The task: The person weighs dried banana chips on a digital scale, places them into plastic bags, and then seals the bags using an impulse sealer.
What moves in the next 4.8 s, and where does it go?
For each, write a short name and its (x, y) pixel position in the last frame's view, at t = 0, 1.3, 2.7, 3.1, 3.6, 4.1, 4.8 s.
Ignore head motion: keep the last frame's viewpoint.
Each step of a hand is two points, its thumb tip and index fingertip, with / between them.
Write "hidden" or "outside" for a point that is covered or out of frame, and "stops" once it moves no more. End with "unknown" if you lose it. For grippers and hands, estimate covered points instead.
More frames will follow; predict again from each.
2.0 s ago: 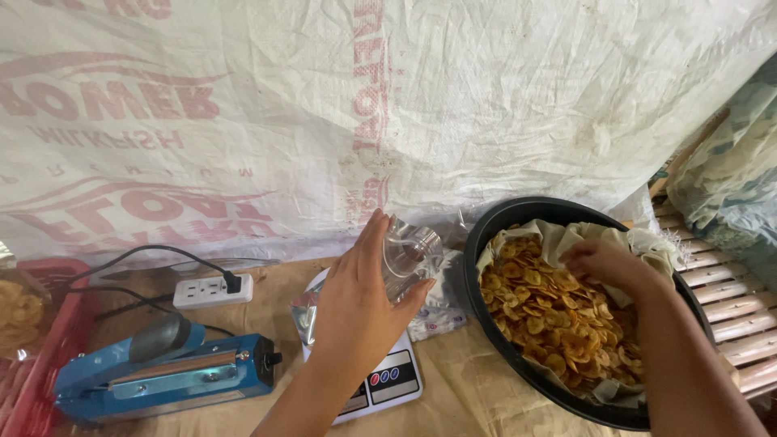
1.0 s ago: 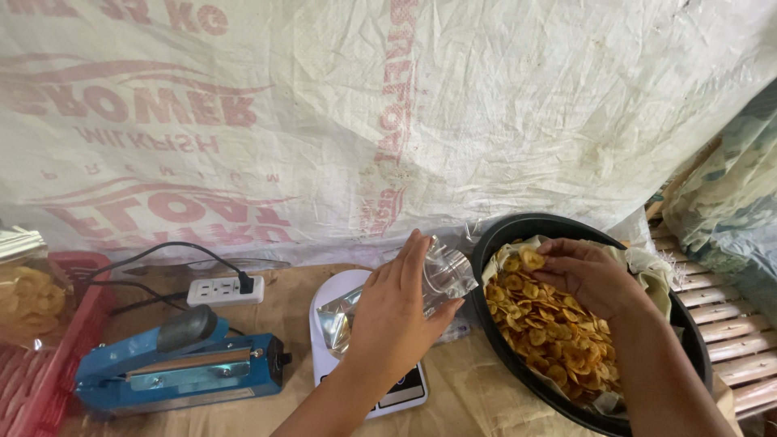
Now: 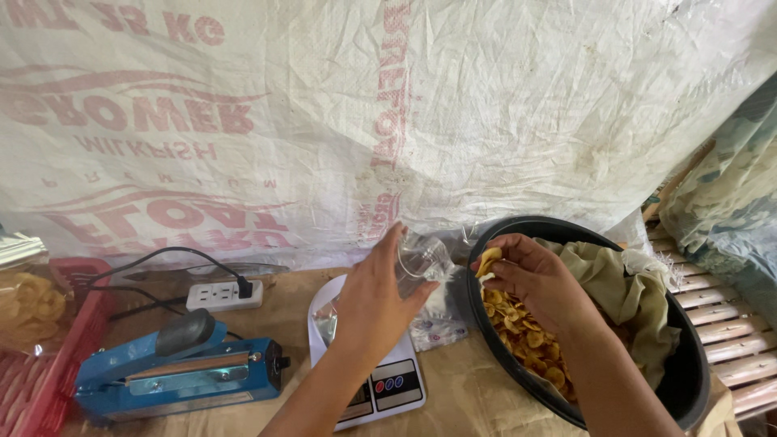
clear and silver zip pouch: (395, 279) (386, 254) (384, 268) (384, 268) (384, 268) (370, 260) (381, 264)
dried banana chip: (487, 261) (422, 283) (467, 299) (485, 287) (451, 259) (410, 228) hidden
left hand: (435, 288)/(396, 223) (354, 236)/(348, 214) (460, 327)/(462, 305) (480, 307)/(478, 288) (438, 298)/(401, 263) (417, 250)/(325, 227) (408, 270)/(336, 227)
right hand: (498, 262)/(492, 250) (430, 284)/(420, 266) (469, 304)/(462, 291) (490, 289)/(479, 277) (468, 266)/(461, 268) (425, 231)/(418, 230) (395, 226)/(389, 214)

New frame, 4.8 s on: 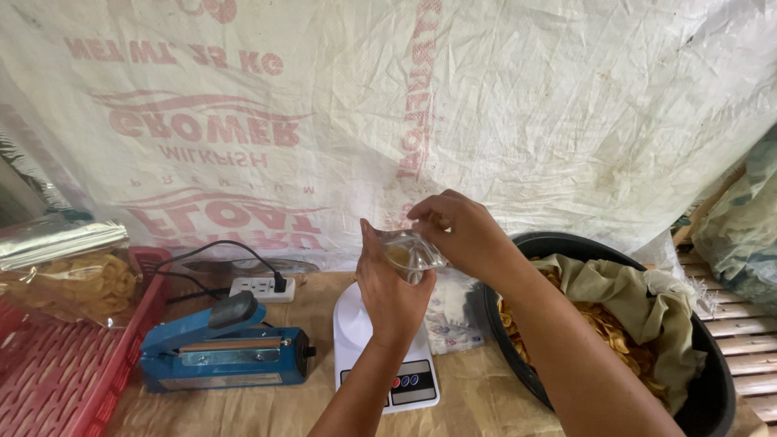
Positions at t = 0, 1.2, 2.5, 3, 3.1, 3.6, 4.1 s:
clear and silver zip pouch: (404, 261) (419, 248) (424, 256) (422, 256) (421, 252) (421, 249) (428, 255)
left hand: (429, 268)/(365, 225) (444, 260)/(389, 204) (444, 277)/(394, 214) (445, 273)/(393, 216) (444, 271)/(389, 213) (444, 269)/(391, 209) (447, 275)/(399, 213)
right hand: (418, 225)/(412, 216) (536, 291)/(532, 280) (531, 263)/(539, 264) (468, 229)/(467, 217) (509, 239)/(510, 234) (548, 306)/(557, 301) (538, 251)/(547, 247)

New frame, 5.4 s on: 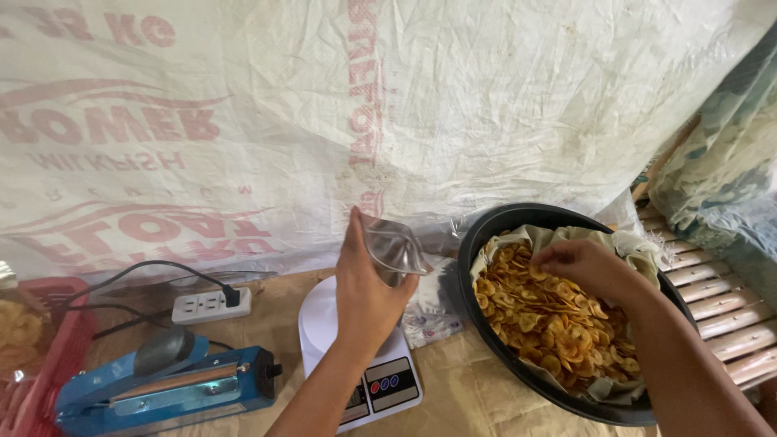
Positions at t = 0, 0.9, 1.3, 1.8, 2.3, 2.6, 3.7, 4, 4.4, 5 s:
clear and silver zip pouch: (391, 252) (393, 258) (405, 263) (394, 262) (399, 261) (406, 263) (396, 256) (408, 261) stops
left hand: (416, 274)/(350, 210) (434, 281)/(350, 219) (428, 286)/(375, 224) (430, 276)/(362, 218) (426, 284)/(368, 218) (431, 286)/(378, 223) (434, 276)/(364, 211) (440, 285)/(379, 217) stops
right hand: (542, 268)/(532, 263) (408, 254)/(398, 234) (444, 241)/(437, 225) (546, 307)/(558, 288) (546, 257)/(537, 262) (489, 225)/(484, 220) (533, 269)/(538, 258) (512, 227)/(517, 220) (472, 220)/(469, 211) (552, 249)/(551, 246)

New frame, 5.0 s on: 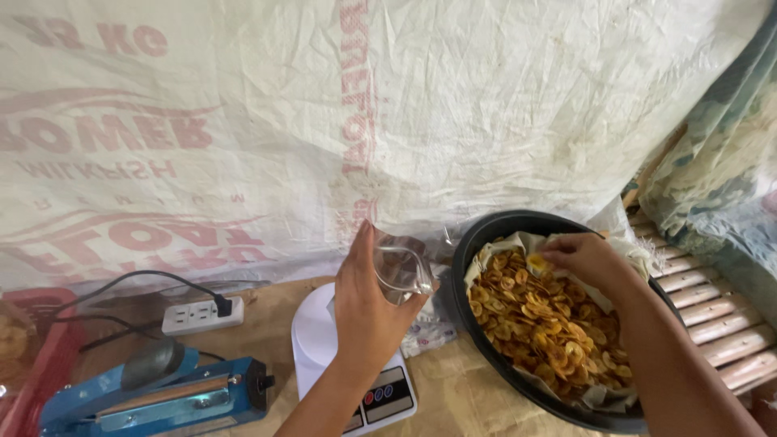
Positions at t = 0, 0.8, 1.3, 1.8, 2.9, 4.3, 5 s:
clear and silver zip pouch: (398, 269) (395, 265) (383, 256) (344, 255) (341, 269) (332, 255) (329, 251)
dried banana chip: (538, 261) (498, 246) (528, 258) (488, 264) (457, 291) (374, 210) (334, 218)
left hand: (435, 289)/(367, 226) (430, 285)/(364, 223) (420, 276)/(346, 214) (395, 262)/(296, 226) (461, 320)/(452, 267) (397, 270)/(276, 238) (368, 260)/(282, 228)
right hand: (543, 255)/(542, 252) (523, 255)/(503, 237) (544, 263)/(538, 250) (500, 263)/(490, 250) (469, 306)/(461, 271) (385, 216)/(392, 213) (332, 234)/(331, 220)

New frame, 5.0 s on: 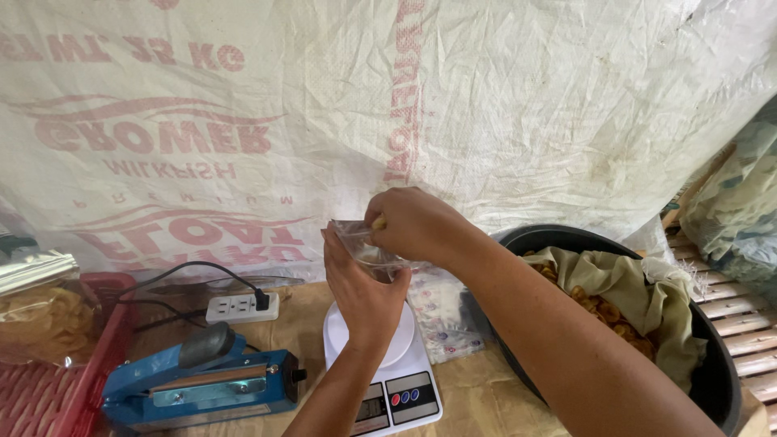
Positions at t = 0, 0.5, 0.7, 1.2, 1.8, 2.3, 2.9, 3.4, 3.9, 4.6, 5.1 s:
clear and silver zip pouch: (369, 255) (366, 257) (367, 255) (398, 257) (385, 257) (389, 257) (392, 258) (397, 259) (411, 263) (416, 267) (416, 268)
dried banana chip: hidden hidden hidden hidden hidden hidden hidden hidden (537, 259) (419, 247) (416, 245)
left hand: (406, 266)/(331, 231) (407, 261)/(312, 228) (410, 259)/(325, 223) (431, 277)/(359, 224) (421, 270)/(346, 224) (425, 268)/(349, 223) (424, 271)/(354, 225) (426, 275)/(357, 226) (433, 283)/(372, 231) stops
right hand: (375, 239)/(374, 226) (523, 232)/(525, 232) (579, 305)/(575, 305) (561, 250)/(555, 242) (555, 233)/(555, 228) (594, 318)/(586, 312) (586, 323)/(580, 325) (587, 308)/(580, 299) (552, 262)/(545, 259) (431, 240)/(428, 234) (425, 241)/(425, 235)

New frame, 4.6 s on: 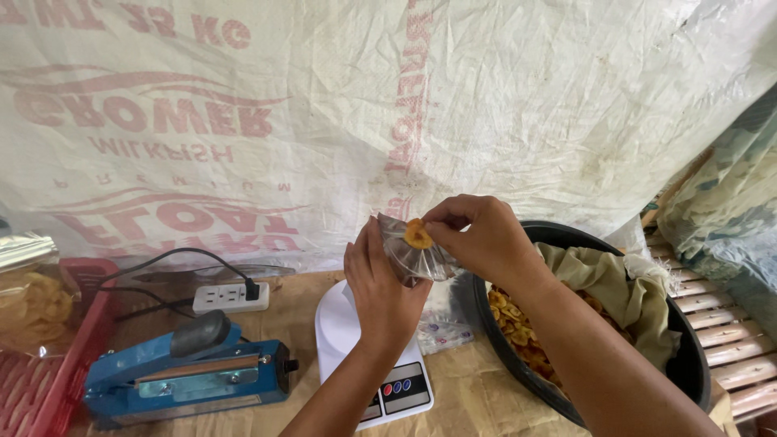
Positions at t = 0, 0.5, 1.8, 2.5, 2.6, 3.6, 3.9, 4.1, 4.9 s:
clear and silver zip pouch: (410, 255) (411, 256) (397, 247) (397, 247) (397, 249) (407, 252) stops
dried banana chip: hidden hidden (576, 314) (596, 321) hidden hidden hidden hidden hidden
right hand: (429, 227)/(426, 221) (425, 228)/(424, 222) (593, 317)/(591, 311) (600, 321)/(594, 313) (599, 316)/(587, 310) (510, 293)/(504, 275) (563, 353)/(552, 339) (566, 326)/(558, 314) (543, 307)/(537, 295)

